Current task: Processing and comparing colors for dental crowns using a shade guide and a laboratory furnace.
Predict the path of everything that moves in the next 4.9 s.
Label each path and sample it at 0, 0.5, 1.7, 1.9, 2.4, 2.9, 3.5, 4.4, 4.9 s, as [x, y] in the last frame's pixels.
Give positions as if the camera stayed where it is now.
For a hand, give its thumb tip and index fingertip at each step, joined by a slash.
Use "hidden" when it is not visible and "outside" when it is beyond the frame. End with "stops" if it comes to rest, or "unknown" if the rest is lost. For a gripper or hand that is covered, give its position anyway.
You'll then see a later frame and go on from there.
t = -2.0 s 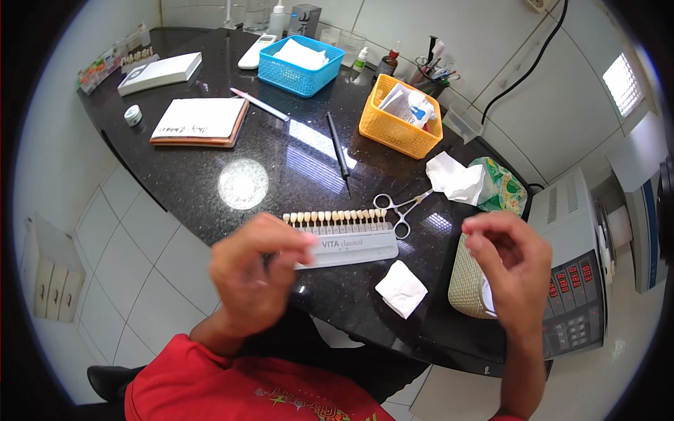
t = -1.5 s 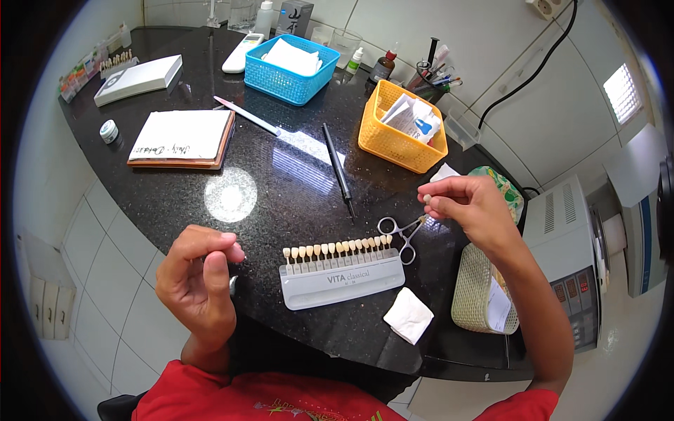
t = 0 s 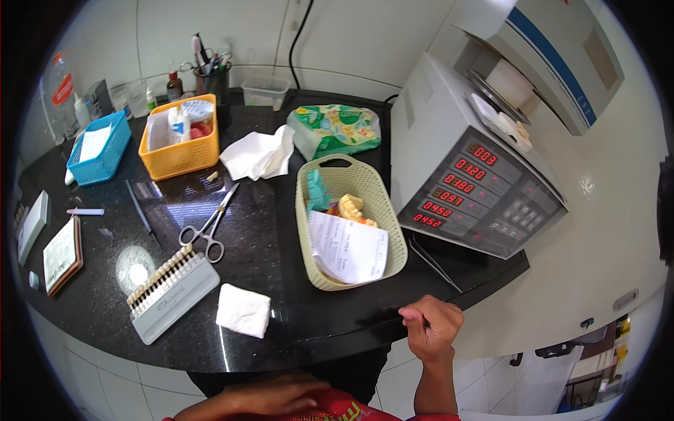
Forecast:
pale green woven basket with paper and dental models: [349, 223] [349, 223] [341, 222] [331, 200] [329, 173] stops
curved metal tweezers: [434, 264] [434, 264] hidden hidden hidden [428, 261] [447, 254] [577, 205] [566, 148]
left hand: [316, 405]/[325, 388] [232, 362]/[225, 345] outside/[310, 399] [290, 379]/[269, 320] [294, 373]/[262, 310] [278, 369]/[268, 312] [277, 364]/[265, 306] [288, 360]/[255, 293] [282, 369]/[238, 291]
right hand: [403, 299]/[408, 304] [520, 257]/[537, 236] [389, 269]/[394, 255] [375, 243]/[382, 231] [378, 247]/[385, 221] [430, 276]/[439, 261] [457, 268]/[456, 263] [588, 202]/[571, 192] [572, 143]/[556, 140]

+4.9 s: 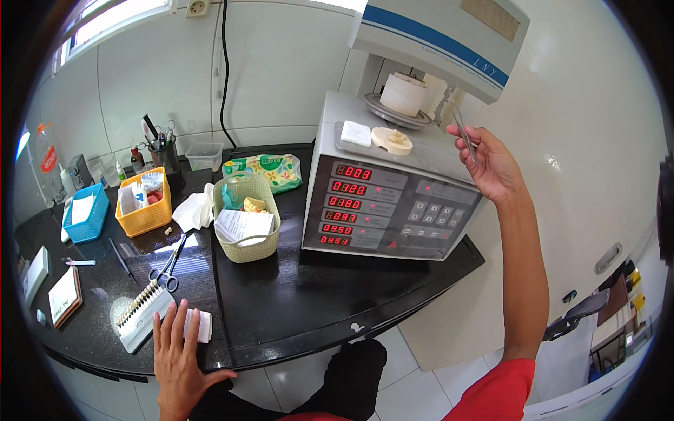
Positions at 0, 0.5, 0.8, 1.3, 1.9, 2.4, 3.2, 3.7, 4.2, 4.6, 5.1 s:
folded white tissue: [199, 325] [199, 331] [200, 331] [201, 335] [204, 336] [205, 336] [209, 339] [209, 338] [208, 337] [209, 338] [204, 333]
curved metal tweezers: [463, 133] [437, 103] [423, 92] [423, 89] [423, 87] [420, 88] [429, 93] [430, 95] [431, 96] [433, 97] [473, 142]
cream ceramic firing tray with pin: hidden [407, 78] [407, 78] [407, 78] [407, 78] [407, 78] [407, 78] [407, 78] [407, 79] [408, 78] [435, 104]
left hand: [237, 381]/[190, 315] [227, 380]/[197, 319] [232, 383]/[200, 322] [229, 383]/[202, 323] [230, 383]/[204, 323] [230, 384]/[206, 325] [245, 389]/[205, 334] unknown
right hand: [466, 125]/[450, 129] [439, 96]/[427, 104] [429, 89]/[420, 97] [422, 83]/[417, 92] [423, 81]/[418, 90] [421, 84]/[418, 91] [431, 90]/[423, 98] [432, 91]/[425, 98] [432, 93]/[427, 98] [435, 93]/[428, 100] [477, 132]/[465, 143]

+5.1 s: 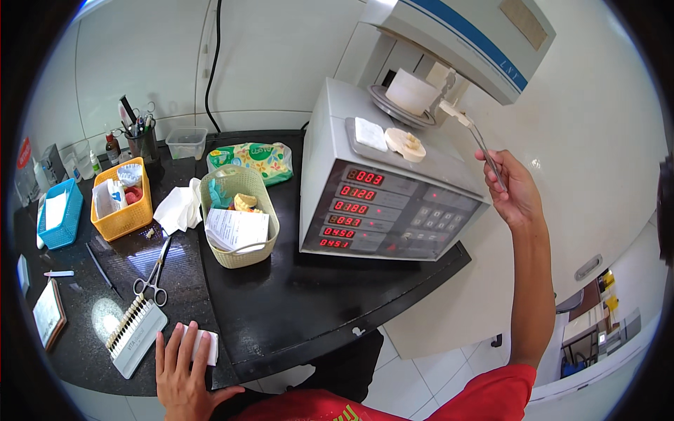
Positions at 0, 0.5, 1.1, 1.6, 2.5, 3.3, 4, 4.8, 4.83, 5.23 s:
curved metal tweezers: [487, 156] [482, 205] [487, 207] [491, 203] [495, 194] [494, 174] [482, 174] [473, 168] stops
cream ceramic firing tray with pin: [455, 113] [450, 160] stops
single ceramic dental crown: [458, 109] [455, 160] stops
right hand: [492, 148]/[479, 155] [486, 194]/[472, 202] [490, 195]/[474, 204] [494, 191]/[480, 202] [499, 191]/[490, 203] [494, 170]/[499, 185] [487, 170]/[496, 183] [485, 172]/[499, 174] [485, 172]/[499, 174] [498, 173]/[511, 176]

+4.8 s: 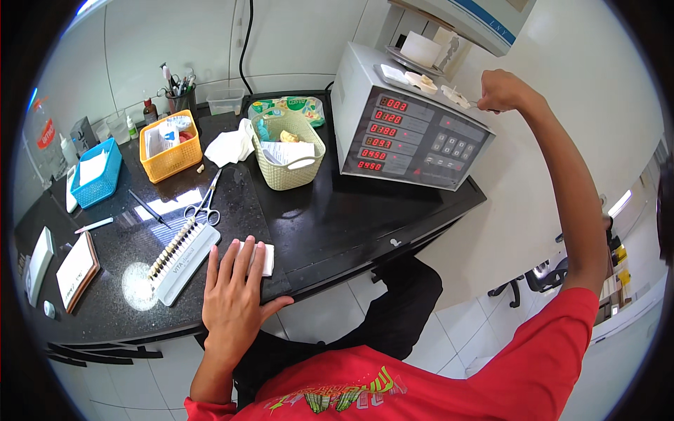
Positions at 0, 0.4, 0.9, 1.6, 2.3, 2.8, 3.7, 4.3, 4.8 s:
folded white tissue: [259, 259] [263, 260] [260, 255] [261, 253] [261, 253] [261, 253] [261, 253] [259, 256] [268, 244]
curved metal tweezers: [476, 103] [480, 103] [494, 99] [485, 104] [482, 102] [482, 101] [485, 99] [466, 73] [338, 152]
single ceramic dental crown: [460, 97] [460, 97] [460, 97] [460, 97] [460, 97] [456, 91] [454, 90] [426, 65] [261, 175]
left hand: [289, 301]/[258, 246] [290, 306]/[257, 248] [286, 312]/[254, 257] [288, 314]/[246, 254] [287, 315]/[247, 254] [288, 315]/[247, 254] [287, 315]/[249, 254] [287, 313]/[249, 267] [293, 308]/[266, 259]
right hand: [486, 106]/[498, 107] [497, 107]/[508, 109] [506, 102]/[507, 102] [496, 107]/[496, 107] [496, 106]/[494, 104] [494, 104]/[494, 102] [497, 101]/[497, 100] [487, 81]/[486, 79] [364, 150]/[356, 141]

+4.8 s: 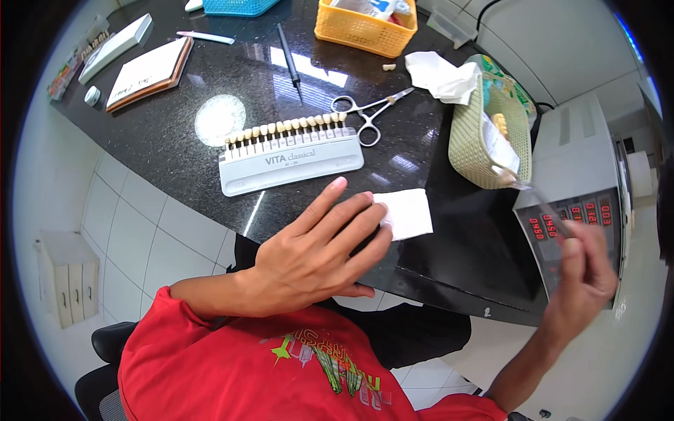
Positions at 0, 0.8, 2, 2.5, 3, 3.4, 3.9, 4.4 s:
curved metal tweezers: [550, 209] [450, 236] [485, 235] stops
single ceramic dental crown: [507, 177] [404, 211] [404, 208] stops
steel ring-handled forceps: [370, 113] [370, 113] [365, 125] [477, 97] [527, 205] [485, 264] [424, 280] [422, 276]
left hand: [362, 291]/[389, 229] [380, 288]/[385, 238] [399, 94]/[396, 79] [506, 72]/[477, 73] [556, 188]/[516, 169] [426, 270]/[417, 217] [374, 312]/[386, 233] [371, 314]/[386, 240]
right hand: [573, 243]/[574, 224] [480, 248]/[480, 230] [509, 278]/[517, 260] [517, 282]/[527, 266] [521, 246]/[522, 199] [491, 317]/[449, 294] [457, 304]/[407, 325] [450, 298]/[403, 320]

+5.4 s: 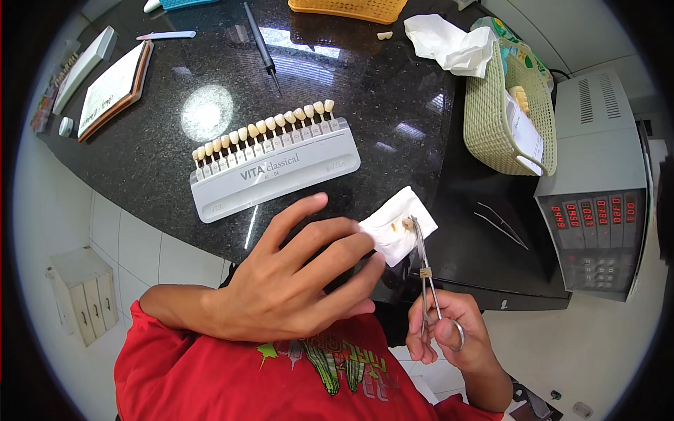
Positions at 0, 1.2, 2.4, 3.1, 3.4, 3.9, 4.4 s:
folded white tissue: [399, 225] [404, 215] [404, 221] [373, 232] [375, 232] [370, 239] [371, 239]
steel ring-handled forceps: [428, 284] [419, 285] [422, 282] [393, 296] [391, 298] [387, 306] [387, 307]
left hand: [365, 314]/[377, 262] [400, 302]/[399, 231] [366, 243]/[383, 221] [371, 256]/[369, 240] [366, 257]/[375, 246] [360, 258]/[367, 255] [358, 259]/[367, 255]
right hand: [435, 323]/[415, 327] [402, 328]/[410, 330] [404, 322]/[417, 328] [374, 343]/[395, 342] [377, 348]/[393, 345] [375, 358]/[391, 351] [371, 359]/[391, 348]

